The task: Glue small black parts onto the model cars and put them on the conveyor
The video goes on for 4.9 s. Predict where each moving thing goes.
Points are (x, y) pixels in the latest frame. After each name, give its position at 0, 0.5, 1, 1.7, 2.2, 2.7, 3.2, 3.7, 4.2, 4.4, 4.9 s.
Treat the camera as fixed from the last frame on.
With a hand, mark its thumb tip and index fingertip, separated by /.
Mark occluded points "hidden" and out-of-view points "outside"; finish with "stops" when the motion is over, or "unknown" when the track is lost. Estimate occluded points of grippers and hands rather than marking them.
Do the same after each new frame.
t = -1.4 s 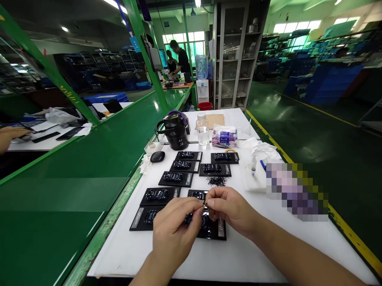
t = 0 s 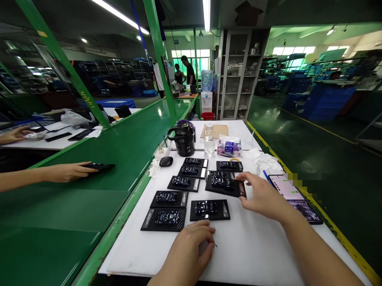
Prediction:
dark model car on a black display base: (224, 184) (201, 242) (222, 242) (221, 245) (219, 247) stops
left hand: (209, 244)/(215, 248) (178, 262)/(184, 264) (202, 257)/(210, 259) (202, 248)/(200, 239) (204, 248)/(198, 238) (201, 251)/(198, 239) (199, 261)/(212, 254) (201, 246)/(199, 242) (202, 247)/(198, 238) stops
right hand: (244, 196)/(237, 180) (232, 272)/(216, 242) (232, 276)/(218, 254) (226, 276)/(212, 254) (225, 280)/(211, 256) stops

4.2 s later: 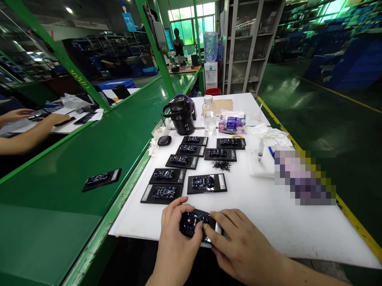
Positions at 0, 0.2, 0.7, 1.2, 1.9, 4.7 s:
dark model car on a black display base: (199, 225) (200, 225) (199, 225) (200, 224) (199, 225) (206, 187)
clear glue syringe with a blue tip: (261, 150) (261, 150) (261, 150) (261, 150) (261, 150) (271, 130)
left hand: (195, 219)/(191, 211) (195, 220)/(191, 212) (196, 220)/(191, 210) (196, 220)/(186, 222) (194, 219)/(186, 216) (196, 194)/(197, 169)
right hand: (216, 246)/(203, 228) (217, 246)/(203, 228) (218, 246)/(203, 227) (218, 248)/(205, 228) (219, 247)/(204, 228) (265, 129)/(259, 122)

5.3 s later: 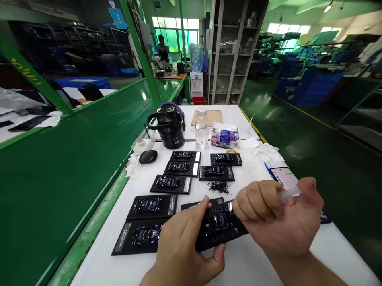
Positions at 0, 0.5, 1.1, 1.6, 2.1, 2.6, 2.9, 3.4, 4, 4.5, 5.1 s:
dark model car on a black display base: (218, 223) (217, 224) (217, 224) (217, 224) (218, 225) (211, 259) (206, 248) (210, 258) stops
clear glue syringe with a blue tip: (282, 196) (272, 202) (271, 202) (270, 203) (290, 176) (273, 172) (268, 171) stops
small black part: hidden hidden hidden hidden hidden hidden hidden (232, 255) (218, 266) (207, 276) outside
left hand: (214, 238)/(210, 200) (215, 237)/(210, 200) (215, 235)/(210, 200) (214, 234)/(210, 201) (210, 241)/(211, 204) (198, 272)/(210, 237) (195, 263)/(211, 230) (225, 261)/(216, 239) outside/(213, 273) (194, 278)/(207, 270) outside
right hand: (321, 170)/(285, 215) (301, 178)/(276, 218) (297, 179)/(276, 220) (294, 180)/(273, 221) (280, 172)/(270, 187) (245, 183)/(244, 180) (234, 193)/(232, 197) (246, 250)/(241, 266) outside outside outside

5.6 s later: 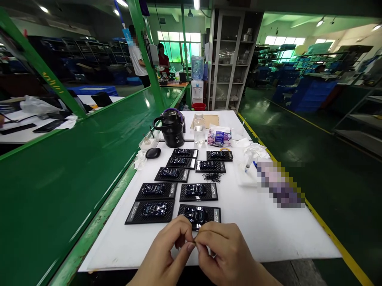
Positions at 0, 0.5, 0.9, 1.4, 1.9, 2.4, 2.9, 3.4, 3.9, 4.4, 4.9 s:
dark model car on a black display base: (198, 216) (198, 216) (198, 216) (198, 216) (198, 216) (198, 223) stops
clear glue syringe with a blue tip: (249, 162) (249, 162) (249, 162) (249, 162) (249, 162) (249, 162) (249, 162) (249, 162) (256, 164) (224, 203) (221, 204)
small black part: (195, 241) (196, 244) (200, 254) (201, 254) (201, 250) hidden hidden hidden (206, 256) hidden hidden
left hand: (192, 237)/(189, 249) (194, 242)/(195, 253) (191, 252)/(197, 253) (194, 255)/(201, 257) (193, 251)/(199, 253) (190, 228)/(196, 228) (194, 225)/(201, 224) (184, 230)/(187, 232) (195, 252)/(203, 253) (199, 252)/(204, 257) (200, 252)/(205, 258)
right hand: (204, 245)/(196, 256) (207, 249)/(196, 259) (203, 246)/(203, 253) (202, 251)/(202, 259) (201, 247)/(201, 256) (220, 242)/(213, 221) (217, 244)/(205, 224) (239, 206)/(239, 186) (256, 160)/(253, 157) (230, 184)/(228, 213) (225, 187)/(223, 213)

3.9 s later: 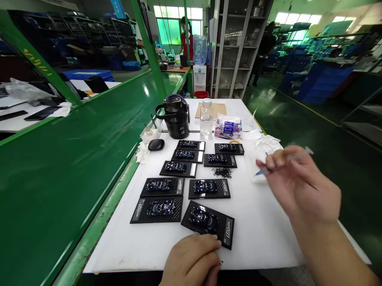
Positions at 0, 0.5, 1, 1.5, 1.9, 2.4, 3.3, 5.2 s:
clear glue syringe with a blue tip: (285, 161) (245, 207) (242, 207) (242, 208) (242, 208) (242, 208) (242, 209) (273, 163)
left hand: (209, 257)/(219, 259) (214, 257)/(220, 263) (215, 258)/(222, 264) (215, 261)/(222, 265) (215, 259)/(222, 264) (215, 258)/(221, 262) (215, 259)/(222, 263) (203, 237)/(210, 241)
right hand: (286, 157)/(280, 153) (253, 186)/(250, 218) (247, 188)/(244, 218) (246, 189)/(243, 219) (246, 188)/(243, 219) (245, 190)/(244, 221) (245, 190)/(244, 221) (245, 238)/(238, 214)

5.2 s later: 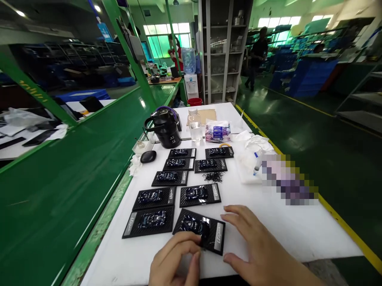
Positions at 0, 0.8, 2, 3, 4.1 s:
dark model car on a black display base: (198, 229) (202, 229) (206, 237) stops
left hand: (192, 246)/(198, 249) (195, 230)/(200, 232) (201, 233)/(195, 210) stops
right hand: (236, 243)/(227, 218) (226, 256)/(204, 233) (229, 260)/(214, 241) (226, 261)/(211, 241) (226, 266)/(213, 242)

